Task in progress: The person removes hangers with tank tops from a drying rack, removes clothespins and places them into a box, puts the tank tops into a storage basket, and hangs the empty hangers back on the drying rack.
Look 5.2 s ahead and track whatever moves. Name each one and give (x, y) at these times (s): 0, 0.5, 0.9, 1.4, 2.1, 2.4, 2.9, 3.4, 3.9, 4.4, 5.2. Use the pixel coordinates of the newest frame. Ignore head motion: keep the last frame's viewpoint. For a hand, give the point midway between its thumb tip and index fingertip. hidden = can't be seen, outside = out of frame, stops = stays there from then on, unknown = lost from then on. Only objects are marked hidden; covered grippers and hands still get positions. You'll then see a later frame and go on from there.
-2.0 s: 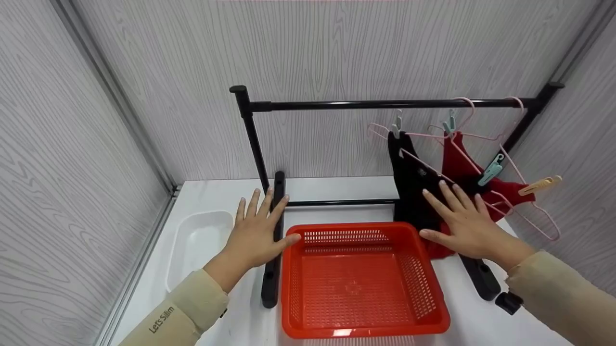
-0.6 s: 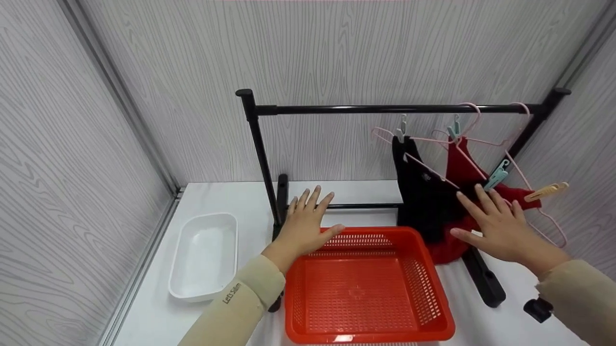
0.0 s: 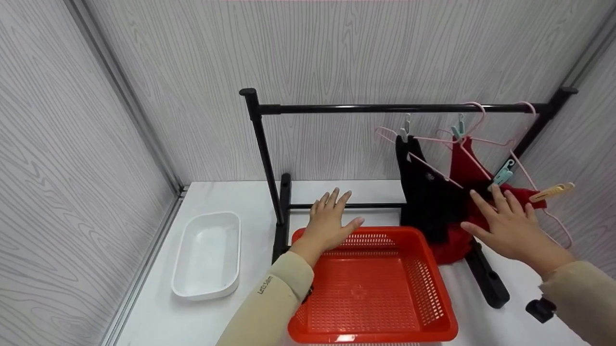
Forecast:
pink wire hanger: (460, 149) (460, 149) (460, 149) (460, 149) (459, 149) (459, 148) (458, 147) (455, 147) (448, 156) (438, 162) (425, 172)
black tank top: (429, 196) (429, 196) (429, 196) (429, 196) (433, 197) (432, 197) (431, 196) (429, 198) (425, 202) (419, 204) (404, 209)
gray clothespin: (405, 132) (405, 132) (405, 132) (405, 132) (410, 128) (410, 129) (405, 128) (396, 133) (380, 147) (368, 157) (352, 171)
teal clothespin: (502, 176) (502, 176) (502, 176) (502, 176) (496, 184) (497, 184) (500, 179) (505, 176) (500, 179) (493, 180) (478, 183)
left hand: (352, 200) (364, 200) (370, 197) (368, 194) (368, 191) (370, 191) (376, 194) (376, 201) (373, 201) (372, 202) (373, 209)
right hand: (461, 202) (474, 199) (482, 198) (485, 195) (485, 197) (486, 197) (491, 193) (496, 190) (492, 192) (486, 194) (473, 198)

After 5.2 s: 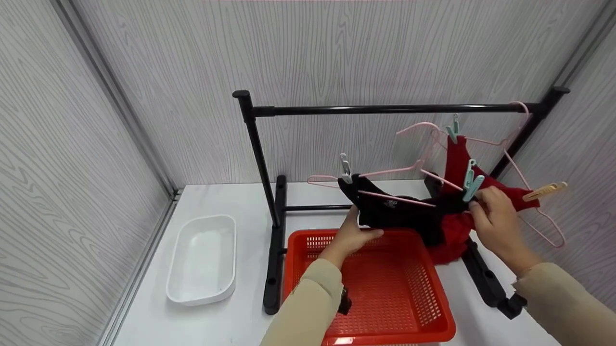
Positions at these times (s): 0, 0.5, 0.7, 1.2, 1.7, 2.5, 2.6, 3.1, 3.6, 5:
pink wire hanger: (419, 173) (417, 173) (417, 171) (423, 160) (430, 151) (428, 149) (427, 148) (422, 153) (421, 154) (426, 146)
gray clothespin: (346, 173) (345, 171) (344, 169) (351, 157) (356, 144) (356, 140) (355, 141) (350, 147) (350, 148) (353, 140)
teal clothespin: (472, 184) (469, 183) (468, 183) (473, 179) (478, 174) (476, 171) (476, 171) (471, 174) (472, 174) (478, 168)
left hand: (368, 210) (362, 208) (357, 203) (350, 191) (348, 174) (359, 191) (363, 199) (362, 232) (353, 211) (353, 184)
right hand: (468, 198) (465, 198) (464, 198) (468, 195) (470, 191) (467, 188) (466, 188) (463, 189) (465, 190) (469, 184)

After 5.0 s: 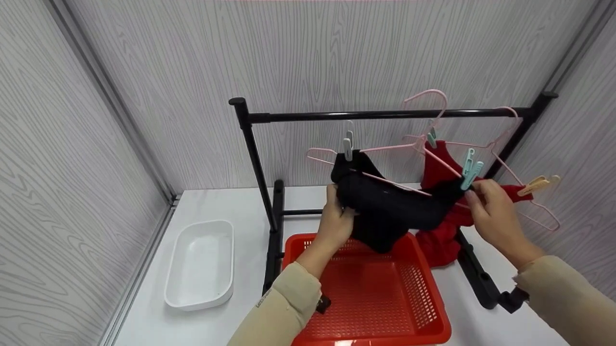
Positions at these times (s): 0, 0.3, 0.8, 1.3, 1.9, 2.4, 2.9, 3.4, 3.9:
pink wire hanger: (420, 151) (421, 152) (420, 153) (416, 156) (413, 159) (408, 164) (409, 164) (413, 161) (416, 158)
black tank top: (387, 207) (385, 217) (384, 221) (380, 221) (377, 223) (374, 224) (374, 225) (377, 223) (381, 221)
gray clothespin: (347, 145) (346, 146) (347, 148) (343, 153) (341, 155) (340, 159) (340, 161) (344, 156) (346, 153)
teal clothespin: (471, 172) (471, 172) (472, 174) (468, 178) (463, 178) (459, 183) (459, 183) (464, 181) (467, 179)
left hand: (349, 189) (353, 190) (350, 207) (352, 229) (343, 233) (339, 228) (339, 224) (340, 222) (340, 207)
right hand: (463, 188) (463, 189) (464, 191) (460, 193) (457, 194) (453, 197) (453, 199) (457, 197) (460, 195)

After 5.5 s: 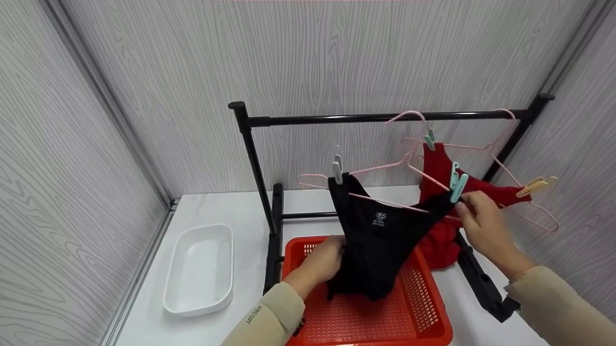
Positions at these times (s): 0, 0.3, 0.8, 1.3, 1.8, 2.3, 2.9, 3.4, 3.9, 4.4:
pink wire hanger: (404, 170) (403, 171) (402, 173) (402, 174) (400, 176) (397, 178) (391, 184) stops
gray clothespin: (337, 170) (336, 173) (334, 175) (334, 175) (334, 178) (331, 181) (327, 188) stops
teal clothespin: (457, 185) (457, 186) (456, 187) (455, 187) (454, 189) (451, 190) (447, 192) stops
left hand: (347, 241) (348, 249) (335, 237) (329, 217) (323, 196) (320, 174) stops
right hand: (453, 200) (453, 200) (452, 201) (451, 202) (450, 203) (447, 204) (445, 205) stops

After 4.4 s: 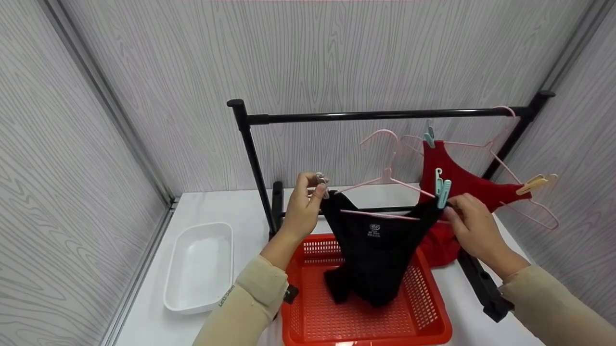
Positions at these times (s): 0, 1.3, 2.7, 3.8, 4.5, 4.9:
gray clothespin: (322, 185) (276, 188) (209, 235) (205, 268) (213, 270) (217, 275)
left hand: (321, 177) (278, 181) (206, 231) (206, 262) (212, 271) (212, 274)

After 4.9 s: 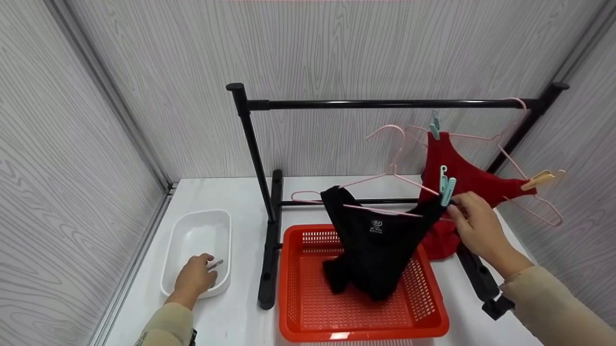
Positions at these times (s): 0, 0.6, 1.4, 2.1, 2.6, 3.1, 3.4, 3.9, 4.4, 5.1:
pink wire hanger: (392, 180) (392, 179) (392, 180) (389, 180) (386, 181) (381, 180) (379, 176) (366, 178) (363, 181) (362, 184)
black tank top: (375, 244) (375, 244) (375, 244) (374, 245) (373, 245) (372, 247) (375, 252) (378, 260) stops
teal clothespin: (447, 188) (448, 189) (448, 190) (446, 190) (441, 190) (438, 187) (431, 185) (426, 187) stops
left hand: (209, 261) (207, 245) (222, 213) (270, 185) (304, 174) (353, 170) (381, 171) (408, 173) (410, 172) (423, 184)
right hand: (445, 202) (445, 202) (446, 203) (443, 203) (440, 201) (436, 200) (430, 198) (425, 199) (422, 201) (421, 203)

